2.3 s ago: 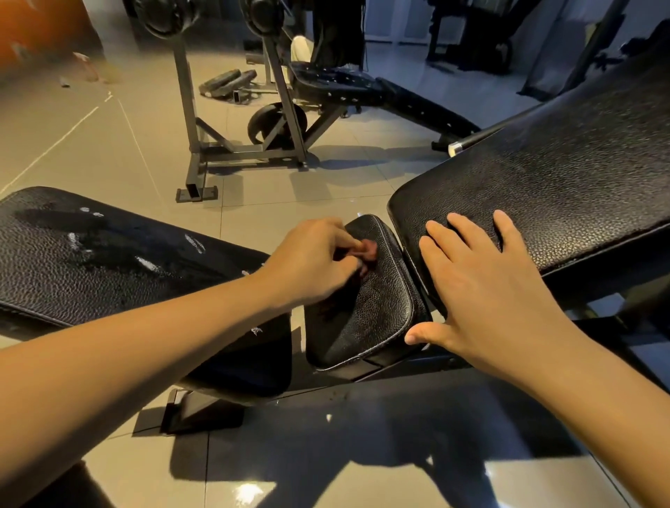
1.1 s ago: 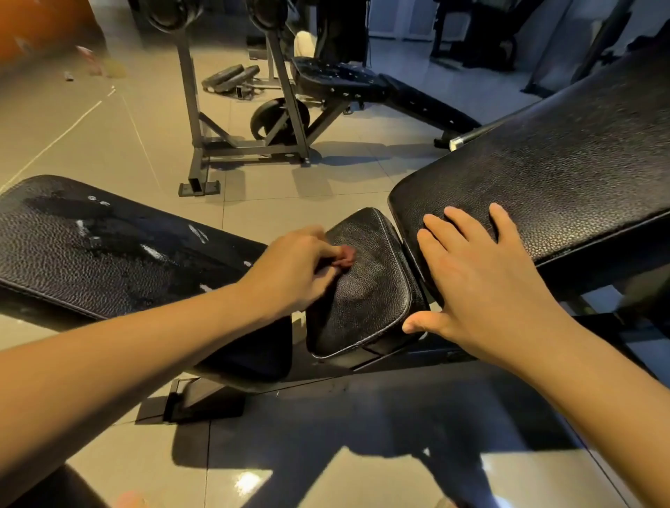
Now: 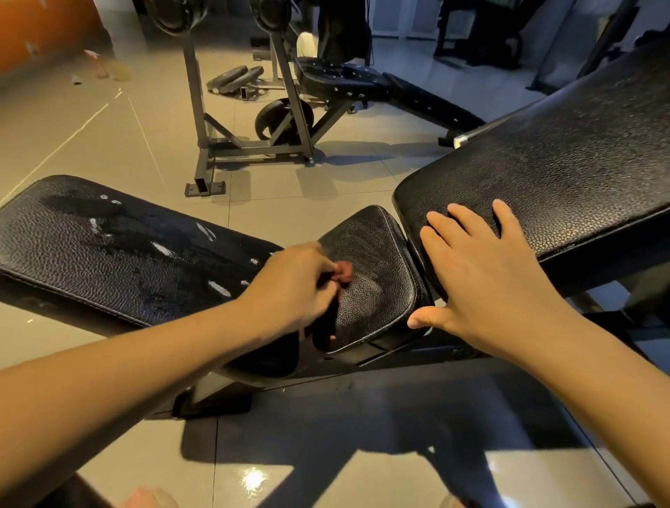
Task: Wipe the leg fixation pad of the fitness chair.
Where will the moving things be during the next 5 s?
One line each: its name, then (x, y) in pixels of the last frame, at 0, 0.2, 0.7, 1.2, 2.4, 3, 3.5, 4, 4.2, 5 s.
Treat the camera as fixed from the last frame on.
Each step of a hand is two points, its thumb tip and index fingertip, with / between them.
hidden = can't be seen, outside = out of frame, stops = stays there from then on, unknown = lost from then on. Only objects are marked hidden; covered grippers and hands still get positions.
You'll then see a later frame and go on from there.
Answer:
reddish-brown cleaning cloth: (341, 273) (371, 285) (378, 251) (350, 228) (369, 222) (380, 266) (330, 257) (344, 271) (371, 280) (371, 278)
left hand: (342, 273)/(349, 267) (369, 293)/(381, 282) (377, 253)/(381, 239) (352, 233)/(355, 225) (369, 228)/(372, 218) (375, 268)/(384, 256) (337, 255)/(336, 247) (344, 273)/(349, 268) (362, 286)/(370, 277) (367, 284)/(373, 274)

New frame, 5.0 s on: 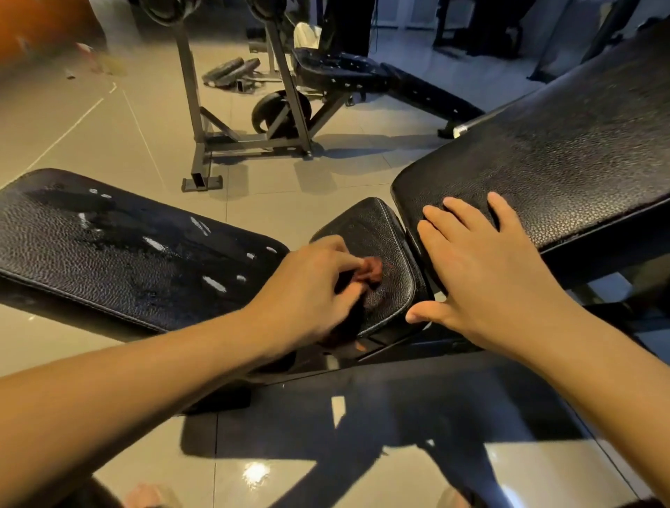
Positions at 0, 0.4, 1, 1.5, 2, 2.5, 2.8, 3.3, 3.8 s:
reddish-brown cleaning cloth: (368, 271) (355, 273) (365, 254) (362, 241) (325, 230) (351, 237) (330, 236) (344, 266) (381, 295)
left hand: (365, 278)/(371, 267) (349, 277)/(352, 274) (365, 256)/(370, 249) (363, 242)/(362, 239) (331, 226)/(327, 232) (354, 241)/(356, 233) (332, 234)/(330, 233) (348, 270)/(348, 264) (378, 302)/(379, 294)

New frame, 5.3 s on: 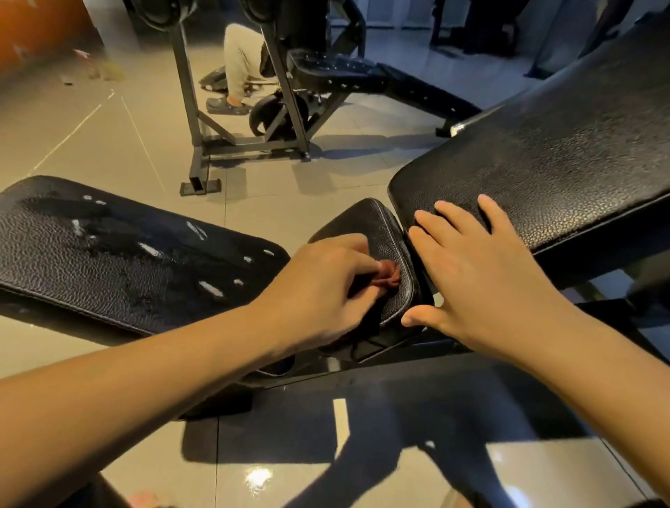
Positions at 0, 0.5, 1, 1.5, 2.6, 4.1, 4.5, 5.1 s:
reddish-brown cleaning cloth: (385, 274) (359, 242) (331, 235) (380, 231) (386, 281) (376, 280) (380, 276) (331, 250)
left hand: (381, 283)/(387, 274) (358, 244)/(360, 236) (336, 234)/(336, 223) (373, 232)/(385, 217) (383, 288)/(391, 278) (370, 288)/(380, 279) (370, 292)/(378, 278) (333, 251)/(334, 240)

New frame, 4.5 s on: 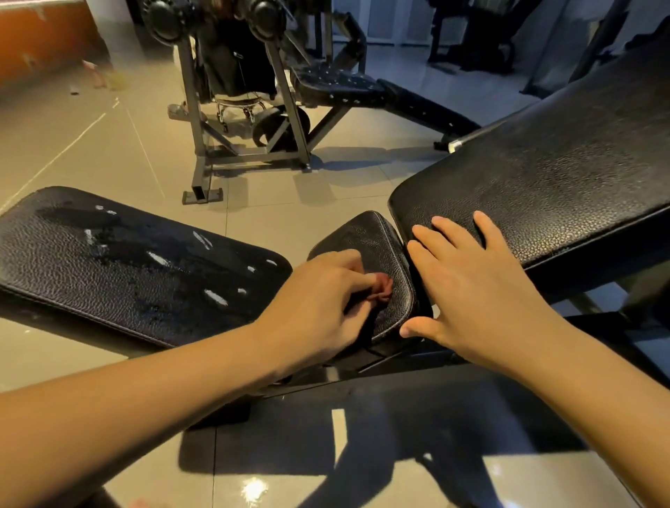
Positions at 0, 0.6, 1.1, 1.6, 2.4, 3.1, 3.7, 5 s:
reddish-brown cleaning cloth: (380, 287) (332, 260) (361, 273) (376, 269) (351, 256) (391, 296) (339, 282) (379, 266)
left hand: (371, 302)/(378, 289) (335, 262)/(336, 251) (358, 281)/(361, 277) (372, 271)/(380, 259) (351, 256)/(354, 250) (379, 310)/(387, 299) (341, 280)/(344, 275) (376, 268)/(382, 260)

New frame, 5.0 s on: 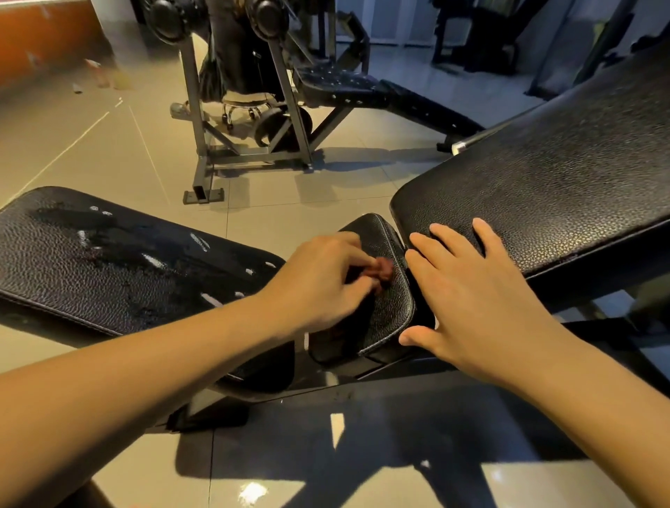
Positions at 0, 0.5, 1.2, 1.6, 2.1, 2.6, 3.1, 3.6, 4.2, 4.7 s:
reddish-brown cleaning cloth: (380, 270) (339, 240) (360, 251) (350, 237) (336, 238) (318, 232) (315, 237) (333, 245) (337, 244) (317, 260)
left hand: (377, 273)/(383, 264) (343, 239)/(342, 231) (360, 250)/(363, 240) (353, 236)/(349, 230) (335, 237)/(335, 230) (307, 208)/(315, 213) (320, 226)/(312, 226) (335, 231)/(319, 212) (356, 250)/(350, 238) (323, 268)/(326, 270)

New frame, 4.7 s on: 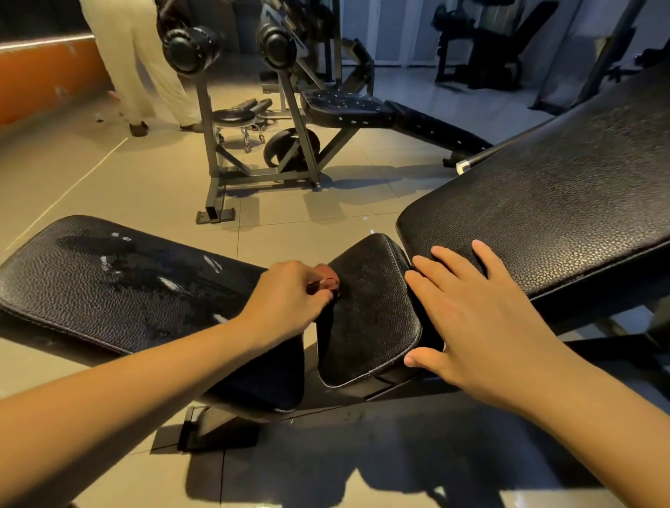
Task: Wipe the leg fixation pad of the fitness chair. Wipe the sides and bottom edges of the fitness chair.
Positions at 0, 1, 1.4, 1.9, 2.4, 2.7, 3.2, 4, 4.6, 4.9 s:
reddish-brown cleaning cloth: (326, 280) (375, 301) (389, 311) (391, 253) (325, 332) (325, 344) (238, 369) (229, 375) (245, 465) (257, 450)
left hand: (331, 288)/(334, 290) (368, 330)/(379, 309) (383, 339)/(398, 318) (392, 271)/(400, 256) (316, 311)/(329, 319) (315, 295)/(332, 316) (252, 356)/(231, 326) (135, 450)/(157, 382) (100, 369)/(109, 345) (85, 376)/(104, 335)
right hand: (411, 369)/(423, 284) (408, 371)/(421, 270) (408, 374)/(426, 251) (403, 370)/(423, 240) (374, 334)/(367, 270) (339, 335)/(346, 324) (259, 333)/(271, 368) (232, 346)/(234, 345) (254, 444)/(253, 447) (267, 427)/(284, 423)

